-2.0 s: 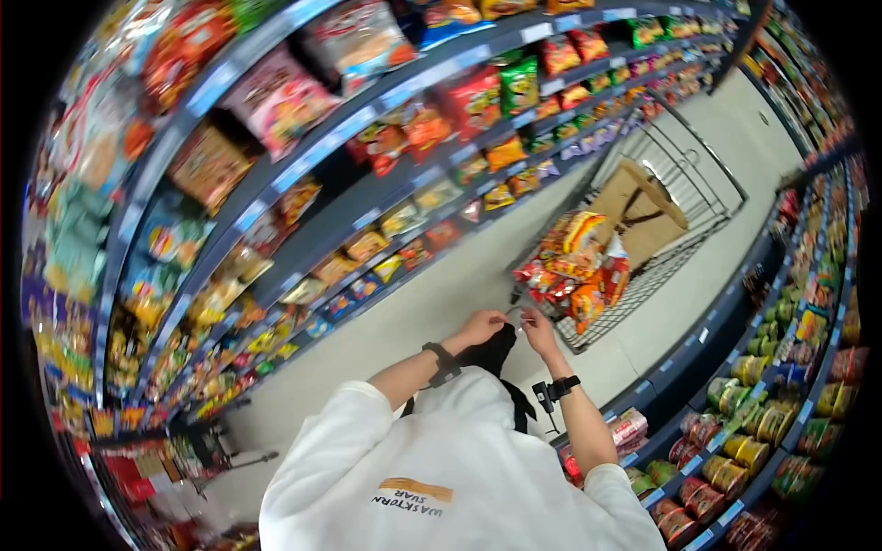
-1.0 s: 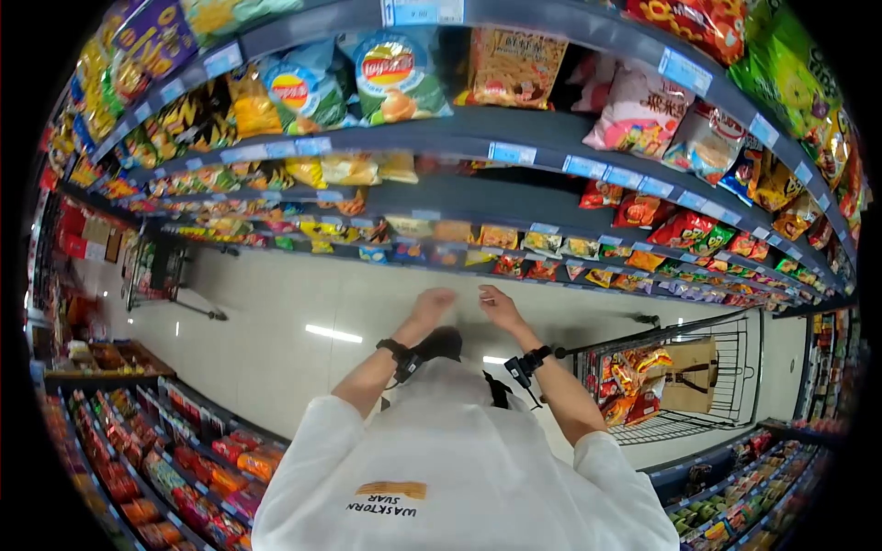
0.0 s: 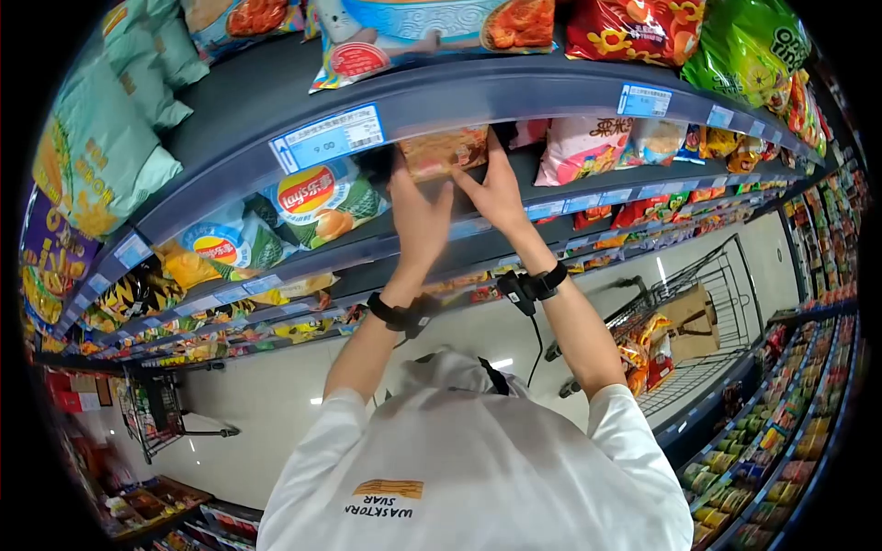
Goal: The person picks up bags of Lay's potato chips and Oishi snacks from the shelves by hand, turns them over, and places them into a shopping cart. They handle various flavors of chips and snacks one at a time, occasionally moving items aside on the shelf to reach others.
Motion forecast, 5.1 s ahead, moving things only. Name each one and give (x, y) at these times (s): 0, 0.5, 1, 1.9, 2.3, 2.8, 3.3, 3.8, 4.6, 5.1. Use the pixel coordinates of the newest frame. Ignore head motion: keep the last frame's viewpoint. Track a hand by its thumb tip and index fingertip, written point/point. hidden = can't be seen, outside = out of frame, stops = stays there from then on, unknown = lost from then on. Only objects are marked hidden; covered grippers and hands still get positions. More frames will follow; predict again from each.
pink Oishi corn snack bag: (584, 149) (584, 149) (584, 149) (560, 258) (538, 359) (644, 403) (660, 417) (638, 380) (627, 373) (622, 364)
left hand: (449, 185)/(404, 153) (490, 213)/(474, 177) (575, 185)/(551, 144) (559, 328)/(524, 293) (527, 430)/(498, 402) (628, 449)/(627, 426) (658, 436)/(653, 427) (640, 382)/(633, 376) (630, 375)/(633, 373) (628, 415)/(629, 412)
right hand: (453, 174)/(481, 125) (526, 212)/(547, 171) (621, 173)/(646, 146) (613, 319)/(628, 286) (577, 423)/(588, 375) (658, 454)/(670, 428) (683, 451)/(677, 440) (655, 397)/(658, 394) (635, 394)/(637, 386) (637, 442)/(637, 436)

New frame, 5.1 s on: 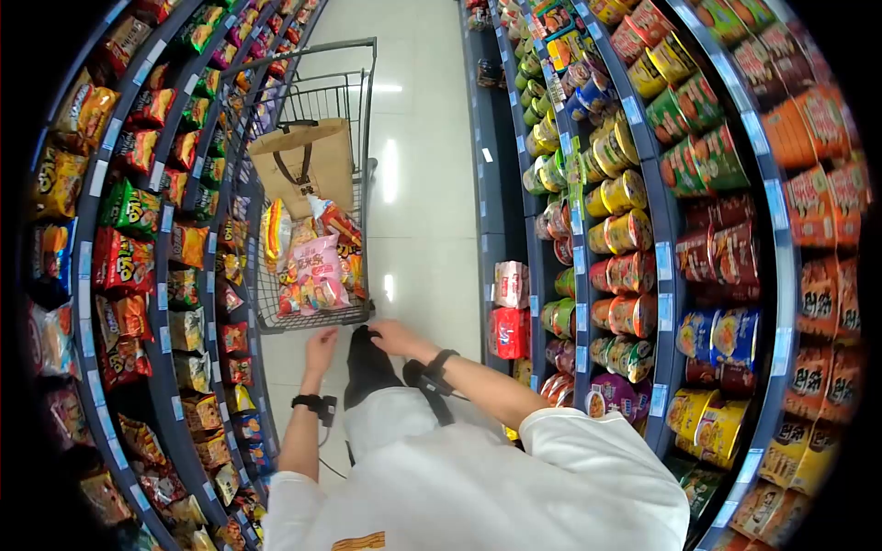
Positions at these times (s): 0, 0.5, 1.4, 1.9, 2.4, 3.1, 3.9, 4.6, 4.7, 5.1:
white Oishi shrimp flakes bag: (52, 339) (52, 339) (52, 339) (52, 339) (59, 343) (105, 410) (329, 345) (343, 296) (335, 284) (293, 282)
left hand: (334, 336)/(334, 329) (343, 408)/(343, 399) (165, 471)/(161, 466) (91, 443)/(82, 439) (67, 363)/(60, 367) (136, 449)/(125, 432) (332, 402)/(323, 383) (332, 357)/(326, 336) (318, 347)/(316, 329) (282, 326)/(288, 316)
right hand: (371, 339)/(369, 330) (340, 416)/(331, 408) (143, 440)/(139, 432) (76, 414)/(68, 406) (54, 333)/(52, 320) (127, 419)/(120, 405) (363, 383)/(358, 340) (369, 328)/(368, 295) (360, 319)/(360, 287) (306, 306)/(321, 282)

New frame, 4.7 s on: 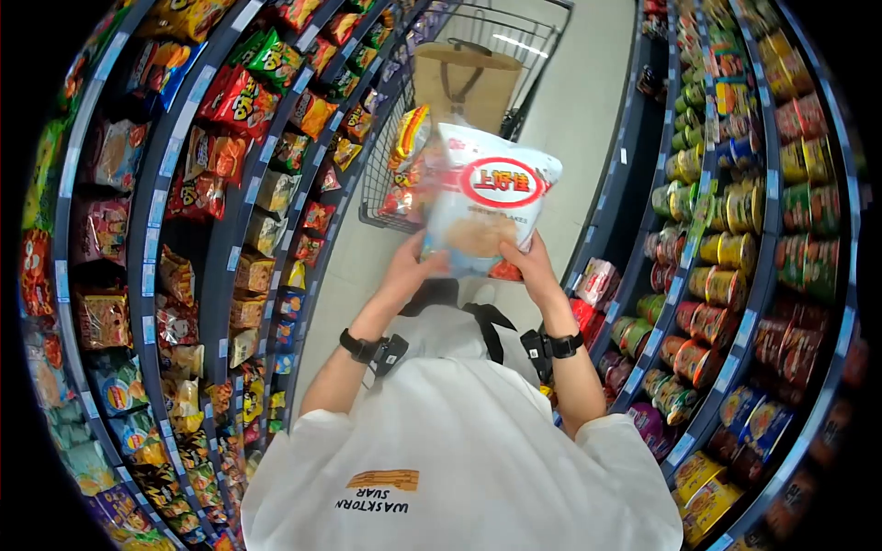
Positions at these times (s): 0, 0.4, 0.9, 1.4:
white Oishi shrimp flakes bag: (489, 201) (438, 182) (423, 183) (405, 169)
left hand: (448, 251)/(448, 235) (407, 218)/(415, 212) (399, 200)/(392, 194) (398, 195)/(387, 178)
right hand: (500, 243)/(507, 215) (447, 209)/(465, 194) (421, 193)/(438, 190) (402, 202)/(414, 198)

